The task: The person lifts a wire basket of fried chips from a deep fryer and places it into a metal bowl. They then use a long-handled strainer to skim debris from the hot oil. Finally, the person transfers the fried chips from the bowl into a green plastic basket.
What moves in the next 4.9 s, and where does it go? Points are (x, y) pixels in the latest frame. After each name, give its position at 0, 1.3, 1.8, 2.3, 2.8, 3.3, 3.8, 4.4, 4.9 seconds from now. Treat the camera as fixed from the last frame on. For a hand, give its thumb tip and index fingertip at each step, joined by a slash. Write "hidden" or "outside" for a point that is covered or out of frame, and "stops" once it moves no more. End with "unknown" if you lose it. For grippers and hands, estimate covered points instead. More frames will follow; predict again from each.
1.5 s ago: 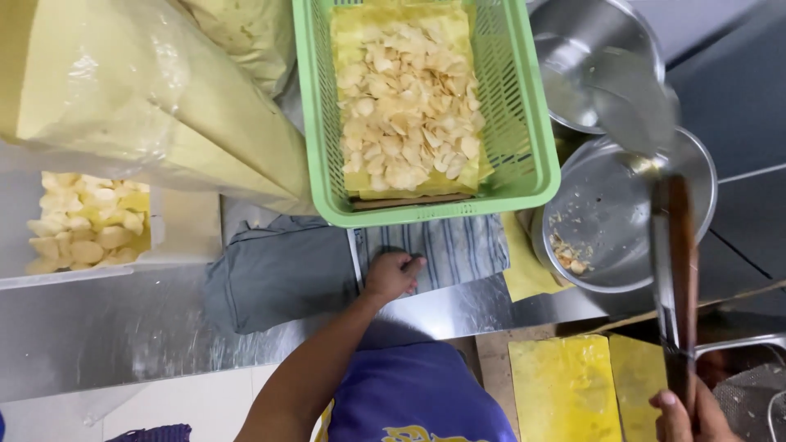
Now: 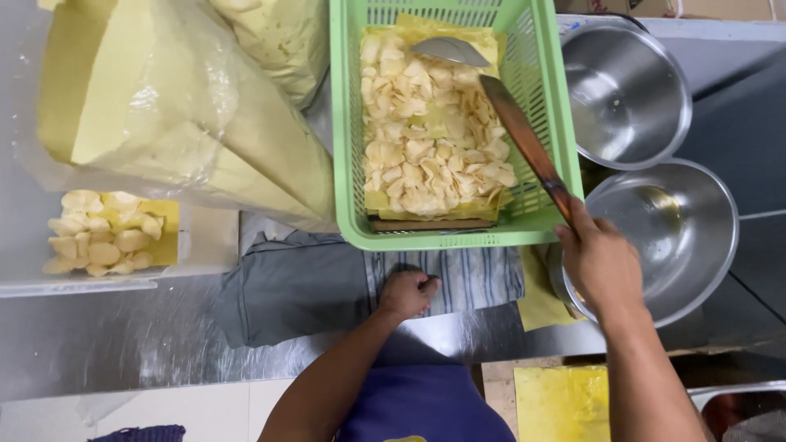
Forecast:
long wooden-handled mesh strainer: (544, 166) (596, 221) (608, 248) (633, 272) (603, 269) (561, 242) (550, 218) (535, 204) (548, 206)
right hand: (559, 229)/(572, 200) (635, 300)/(642, 253) (664, 337)/(671, 299) (719, 369)/(713, 331) (678, 357)/(670, 316) (620, 330)/(617, 289) (588, 287)/(589, 259) (567, 270)/(574, 240) (579, 278)/(586, 250)

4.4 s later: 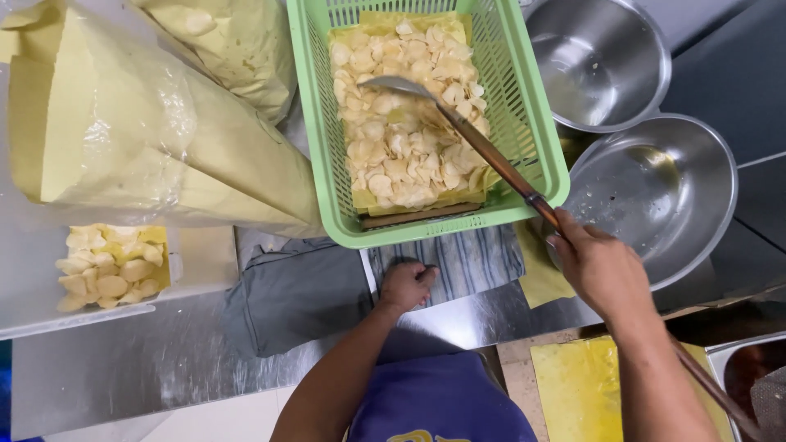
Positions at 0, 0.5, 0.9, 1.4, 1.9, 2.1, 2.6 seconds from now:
long wooden-handled mesh strainer: (513, 178) (527, 178) (538, 172) (631, 193) (611, 221) (611, 240) (611, 240)
right hand: (554, 240)/(559, 209) (567, 246)/(572, 217) (570, 241)/(578, 211) (609, 271)/(640, 246) (591, 289)/(612, 274) (624, 329)/(633, 321) (578, 400)/(567, 374)

